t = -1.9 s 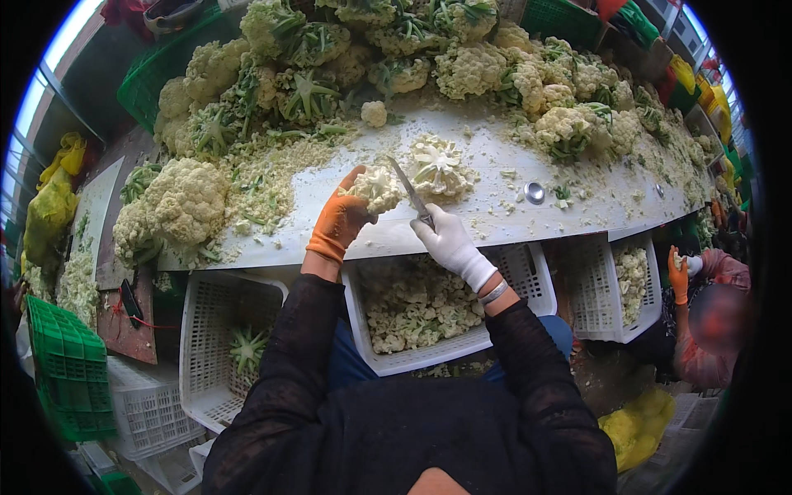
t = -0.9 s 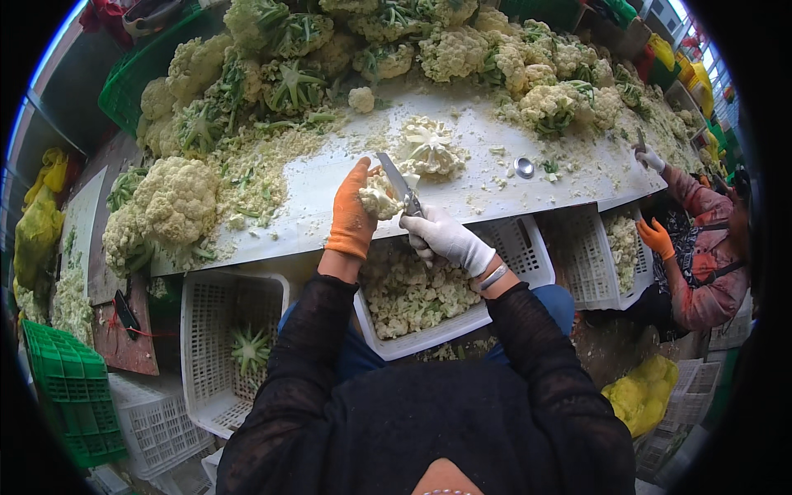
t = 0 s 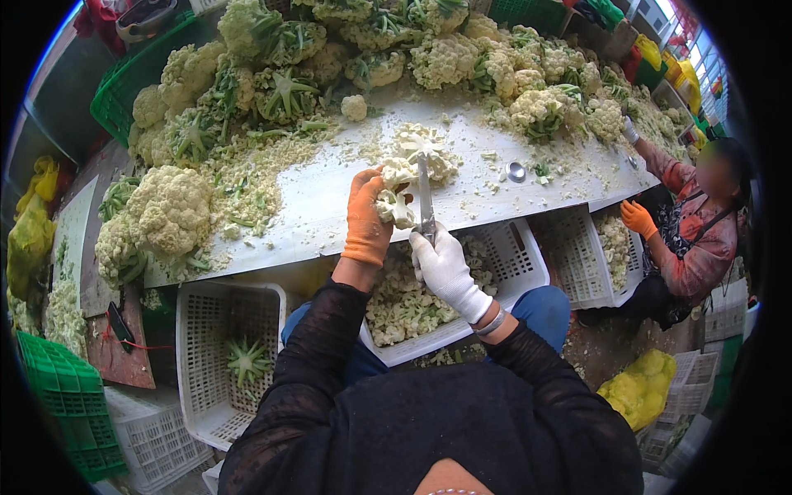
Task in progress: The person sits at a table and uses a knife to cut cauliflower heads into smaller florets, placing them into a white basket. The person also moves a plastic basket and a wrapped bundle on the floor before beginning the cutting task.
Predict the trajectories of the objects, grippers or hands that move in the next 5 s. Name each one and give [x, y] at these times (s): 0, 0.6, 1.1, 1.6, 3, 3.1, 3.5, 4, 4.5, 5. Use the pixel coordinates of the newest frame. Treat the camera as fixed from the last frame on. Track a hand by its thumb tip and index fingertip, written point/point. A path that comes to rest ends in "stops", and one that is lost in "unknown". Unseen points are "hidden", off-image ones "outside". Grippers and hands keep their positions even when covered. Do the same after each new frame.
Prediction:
knife: [426, 204] [409, 207] [404, 206] [408, 212] [438, 180] [439, 184] [442, 209] [421, 204] [398, 200] [384, 201]
partly cut cauliflower head with stalk: [424, 151] [424, 151] [424, 151] [424, 151] [418, 156] [413, 162] [426, 176] [415, 178] [388, 169] [374, 176]
left hand: [380, 177]/[381, 169] [370, 179]/[376, 162] [367, 167]/[380, 175] [381, 179]/[398, 180] [413, 141]/[393, 130] [403, 149]/[387, 142] [416, 155]/[410, 136] [410, 162]/[401, 159] [392, 162]/[360, 161] [365, 176]/[358, 179]
right hand: [412, 234]/[412, 237] [394, 237]/[399, 231] [397, 238]/[402, 231] [402, 243]/[406, 244] [428, 190]/[428, 199] [431, 197]/[430, 205] [432, 228]/[432, 238] [411, 213]/[412, 225] [398, 217]/[406, 214] [390, 223]/[396, 222]

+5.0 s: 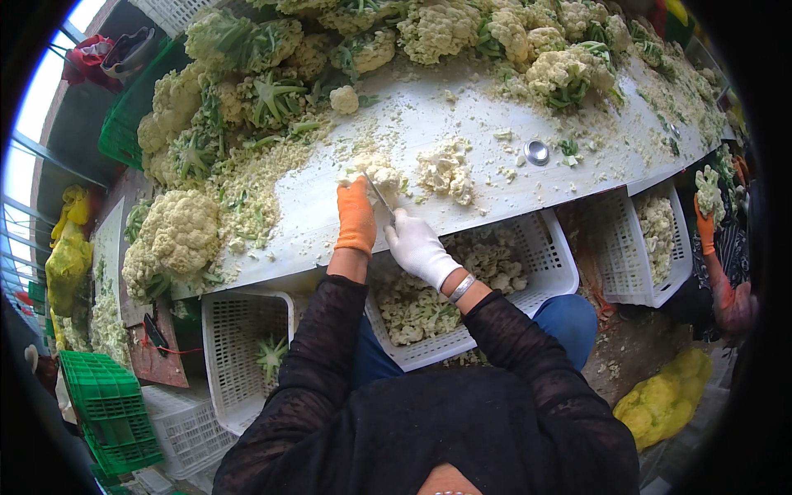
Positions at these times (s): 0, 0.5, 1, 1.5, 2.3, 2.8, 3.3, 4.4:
knife: [382, 202] [382, 204] [379, 202] [425, 178] [426, 179] [412, 217] [413, 225] [466, 214]
partly cut cauliflower head with stalk: [365, 177] [363, 187] [361, 189] [342, 214] [255, 329] stops
cut cauliflower piece: hidden [393, 186] [393, 186] [402, 181] [391, 221] [412, 216] [411, 226] [451, 245]
left hand: [360, 175]/[358, 177] [371, 192]/[362, 184] [371, 196]/[364, 187] [340, 221]/[342, 208] [356, 198]/[383, 196] [383, 203]/[397, 206] [391, 210]/[402, 203] [441, 249]/[447, 230]
right hand: [390, 226]/[398, 223] [388, 224]/[397, 222] [386, 228]/[392, 227] [415, 201]/[424, 201] [425, 216]/[436, 192] [411, 256]/[424, 250] [407, 248]/[409, 267] [456, 249]/[460, 228]

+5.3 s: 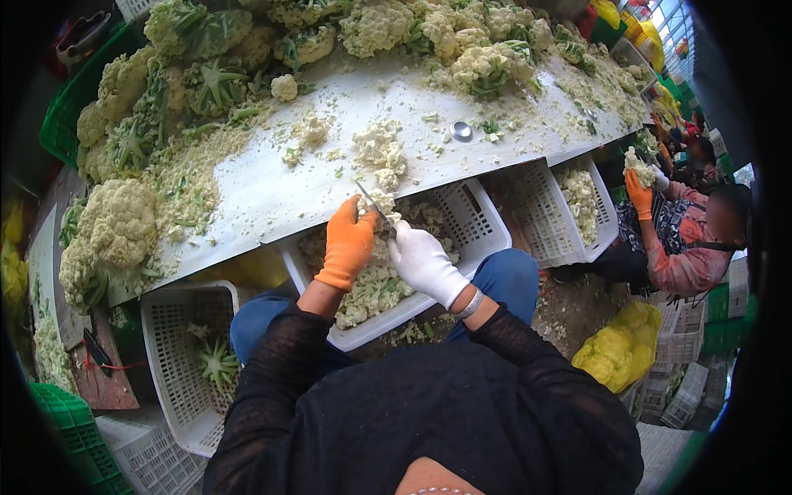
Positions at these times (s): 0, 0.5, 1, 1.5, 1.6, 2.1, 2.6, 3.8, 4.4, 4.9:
knife: [376, 208] [421, 192] [353, 113] [353, 191] [355, 196] [353, 200] [364, 190] [330, 140] [341, 209] [364, 215]
cut cauliflower piece: [377, 204] [385, 237] hidden hidden hidden hidden hidden hidden hidden hidden
branched cauliflower piece: [379, 147] [379, 147] [360, 145] [327, 191] [329, 195] [332, 202] [325, 195] hidden hidden hidden
cut cauliflower piece: hidden hidden hidden hidden hidden [370, 166] [370, 166] [335, 168] [330, 200] [359, 219]
left hand: [371, 214]/[362, 199] [392, 245]/[381, 219] [332, 176]/[322, 177] [287, 168]/[322, 158] [289, 169]/[325, 160] [308, 174]/[327, 177] [300, 172]/[320, 159] [319, 185]/[301, 182] [290, 183]/[318, 181] [335, 203]/[353, 211]
right hand: [392, 241]/[400, 238] [415, 219]/[418, 221] [352, 144]/[364, 128] [364, 222]/[372, 212] [368, 228]/[377, 221] [361, 226]/[374, 217] [361, 226]/[370, 235] [329, 160]/[341, 154] [355, 237]/[354, 212] [381, 237]/[379, 225]

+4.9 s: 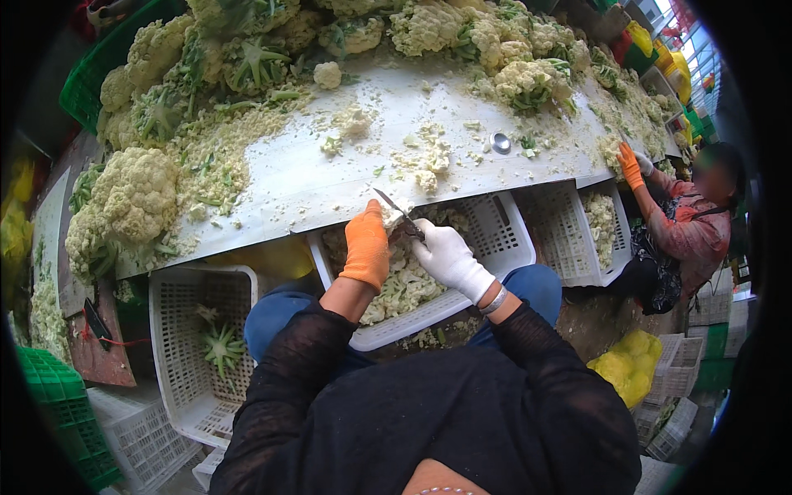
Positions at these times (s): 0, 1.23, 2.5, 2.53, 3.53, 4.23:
knife: [400, 214] [360, 94] [400, 211] [407, 217] [464, 226] [428, 193]
cut cauliflower piece: [353, 123] [353, 120] [402, 206] [407, 214] hidden hidden
small round cauliflower floret: [327, 75] [327, 75] [327, 75] [327, 75] [322, 74] [382, 179]
left hand: [372, 199]/[388, 209] [362, 182]/[362, 182] [372, 193]/[386, 195] [380, 199]/[392, 201] [335, 78]/[312, 66] [333, 142]/[379, 138]
right hand: [414, 239]/[414, 226] [356, 112]/[369, 109] [392, 246]/[392, 249] [398, 251]/[399, 256] [462, 252]/[460, 240] [430, 230]/[433, 223]

